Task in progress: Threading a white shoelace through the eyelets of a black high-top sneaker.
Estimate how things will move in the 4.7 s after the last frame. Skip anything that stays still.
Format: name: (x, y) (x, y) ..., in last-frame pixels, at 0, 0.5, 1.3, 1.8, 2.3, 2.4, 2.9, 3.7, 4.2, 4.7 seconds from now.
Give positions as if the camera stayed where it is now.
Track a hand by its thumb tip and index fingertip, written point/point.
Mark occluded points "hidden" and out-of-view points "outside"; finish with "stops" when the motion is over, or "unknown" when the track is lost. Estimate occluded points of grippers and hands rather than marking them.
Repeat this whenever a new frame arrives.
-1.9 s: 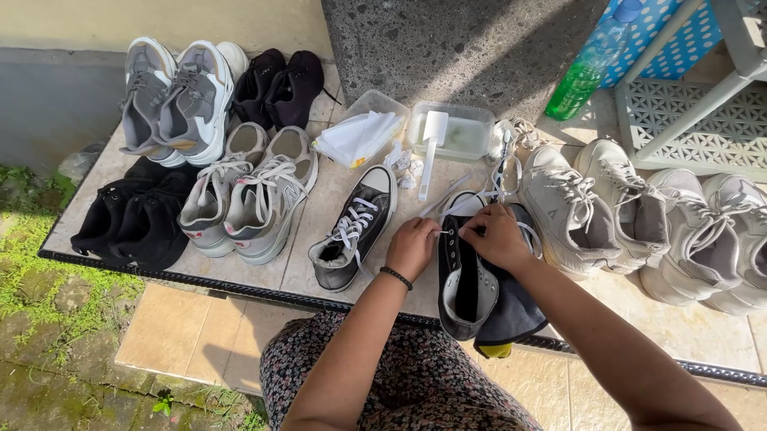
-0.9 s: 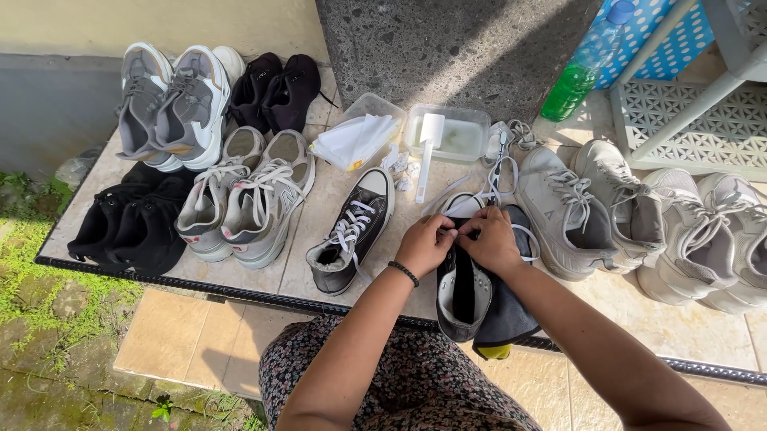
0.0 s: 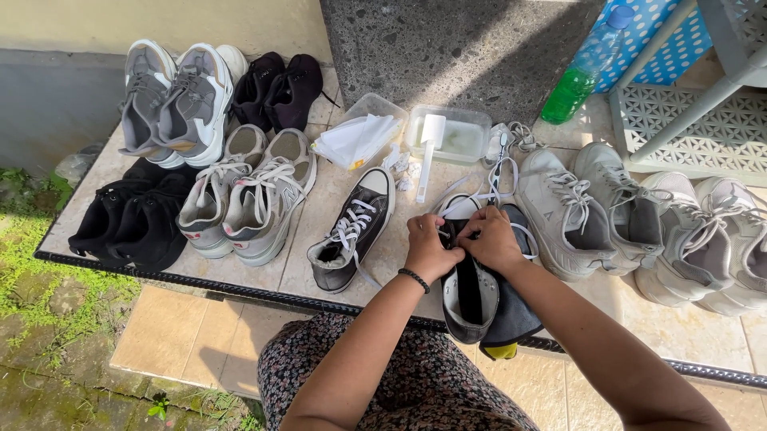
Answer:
white shoelace: (463, 205) (460, 227) (474, 226) (475, 225) (475, 225) (476, 228) (476, 228) (467, 215) (465, 212) (462, 227)
left hand: (456, 252)/(441, 227) (448, 246)/(441, 225) (466, 238)/(464, 235) (470, 238)/(466, 230) (470, 238)/(463, 232) (468, 240)/(463, 232) (470, 240)/(463, 240) (452, 240)/(444, 237) (457, 261)/(454, 261) (446, 261)/(448, 251)
right hand: (460, 239)/(462, 235) (458, 249)/(468, 248) (487, 236)/(484, 228) (483, 236)/(478, 227) (472, 240)/(478, 227) (473, 246)/(482, 227) (483, 249)/(488, 238) (473, 251)/(464, 234) (461, 258)/(449, 239) (463, 257)/(459, 241)

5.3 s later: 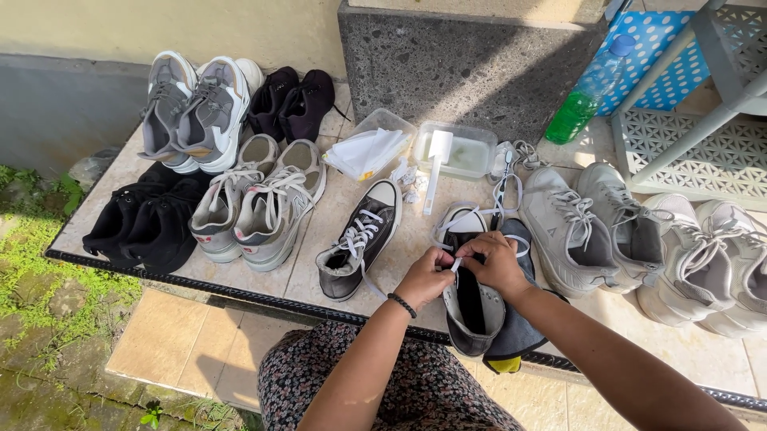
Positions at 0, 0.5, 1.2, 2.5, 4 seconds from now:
white shoelace: (461, 251) (462, 253) (464, 263) (471, 255) (478, 254)
left hand: (449, 275)/(449, 264) (461, 281)/(452, 255) (459, 269)/(457, 245) (473, 268)/(467, 268) (491, 308)/(494, 302)
right hand: (463, 261)/(462, 256) (462, 252)/(460, 247) (468, 262)/(461, 259) (451, 226)/(461, 203) (495, 205)/(499, 207)

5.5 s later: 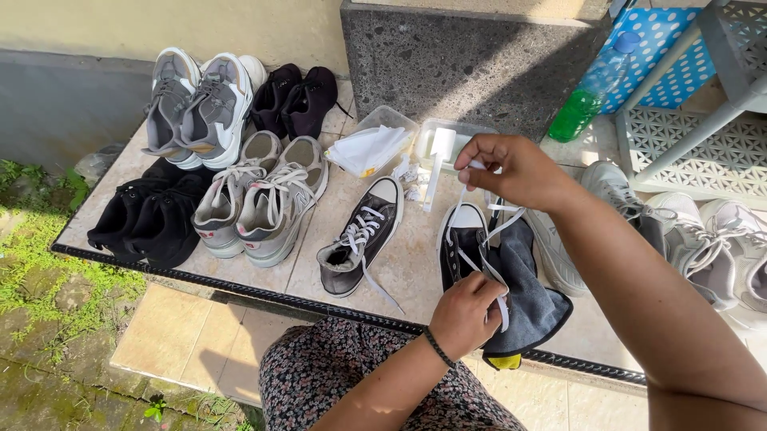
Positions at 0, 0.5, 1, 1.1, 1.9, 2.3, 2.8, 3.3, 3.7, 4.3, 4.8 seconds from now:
white shoelace: (482, 236) (481, 250) (479, 243) (479, 245) (478, 246) (468, 242) (463, 243) (464, 244) (476, 257) (466, 264) (469, 251)
left hand: (492, 304)/(503, 295) (487, 268)/(489, 259) (466, 263)/(456, 231) (465, 260)/(462, 233) (462, 251)/(459, 230) (462, 253)/(454, 227) (459, 256)/(445, 234) (454, 254)/(445, 239) (451, 252)/(442, 241) (465, 253)/(466, 243) (469, 257)/(466, 242)
right hand: (460, 178)/(459, 172) (491, 260)/(467, 248) (481, 238)/(469, 240) (477, 239)/(466, 241) (478, 248)/(475, 247) (474, 246)/(467, 239) (469, 248)/(462, 242) (468, 247)/(463, 242) (491, 276)/(485, 272) (496, 242)/(486, 234) (473, 255)/(487, 241)

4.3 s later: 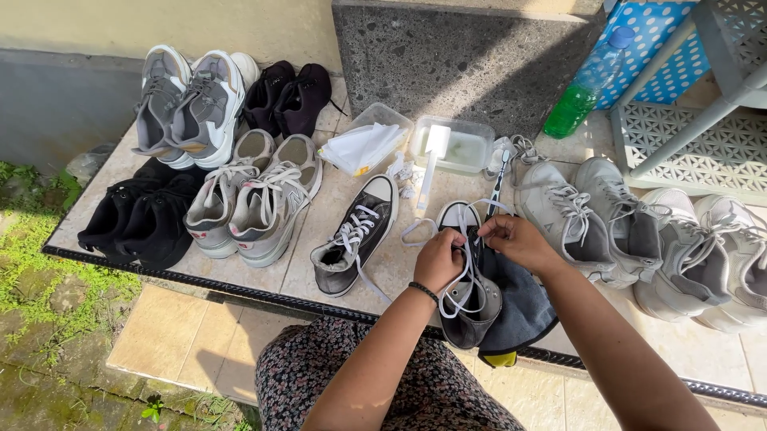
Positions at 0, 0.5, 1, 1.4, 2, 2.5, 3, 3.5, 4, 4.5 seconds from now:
white shoelace: (461, 263) (464, 251) (464, 259) (468, 259) (471, 253) (473, 246) (521, 208) (451, 255) (470, 253) (471, 253)
left hand: (460, 252)/(461, 243) (464, 257)/(461, 242) (470, 253)/(467, 255) (477, 271)/(474, 275) (467, 236)/(466, 235) (470, 207)/(464, 196) (455, 249)/(456, 226) (470, 199)/(479, 217) (463, 254)/(465, 244) (469, 256)/(466, 248)
right hand: (491, 241)/(481, 233) (468, 255)/(482, 241) (482, 253)/(488, 245) (484, 254)/(487, 252) (478, 258)/(471, 228) (469, 244)/(469, 256) (579, 172)/(563, 187) (496, 201)/(498, 195) (476, 250)/(486, 237) (481, 248)/(488, 241)

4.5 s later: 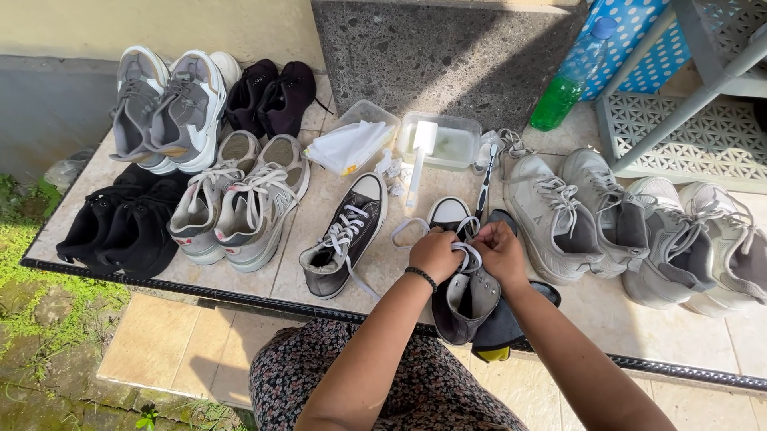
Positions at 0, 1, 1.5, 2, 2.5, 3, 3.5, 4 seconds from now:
white shoelace: (463, 248) (441, 243) (449, 244) (445, 249) (459, 245) (466, 246) (462, 245) (462, 240)
left hand: (461, 251)/(458, 244) (435, 221)/(441, 227) (443, 251)/(433, 238) (436, 236)/(438, 230) (444, 230)/(451, 222) (446, 229)/(452, 226) (442, 228)/(448, 227) (441, 229)/(457, 223)
right hand: (472, 243)/(479, 235) (468, 243)/(459, 255) (449, 241)/(445, 232) (461, 238)/(461, 238) (465, 230)/(460, 237) (471, 250)/(471, 242) (466, 248)/(459, 247) (478, 240)/(469, 243)

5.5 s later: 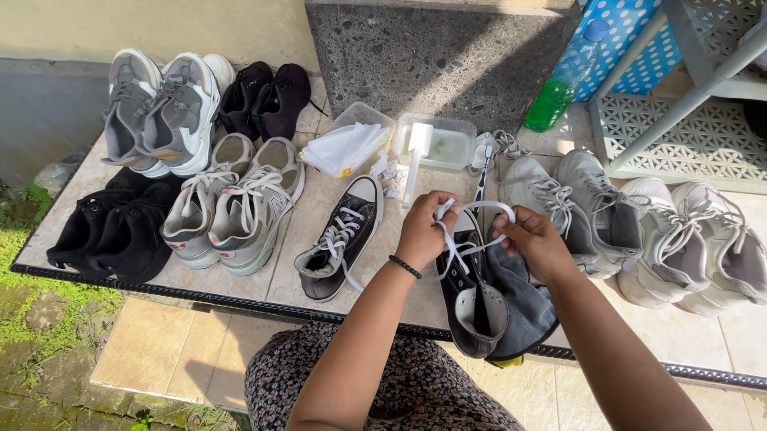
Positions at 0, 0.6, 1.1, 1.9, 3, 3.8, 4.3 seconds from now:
white shoelace: (472, 230) (481, 225) (476, 223) (513, 172) (464, 235) (464, 236) (475, 234)
left hand: (454, 209)/(455, 199) (477, 227)/(498, 160) (483, 218)/(497, 148) (440, 194)/(434, 207) (449, 254)/(437, 222) (443, 252)/(436, 241) (458, 242)/(456, 241)
right hand: (498, 221)/(496, 227) (477, 228)/(481, 189) (483, 227)/(480, 190) (665, 141)/(676, 136) (471, 220)/(464, 241) (468, 225)/(462, 243) (463, 248)/(476, 230)

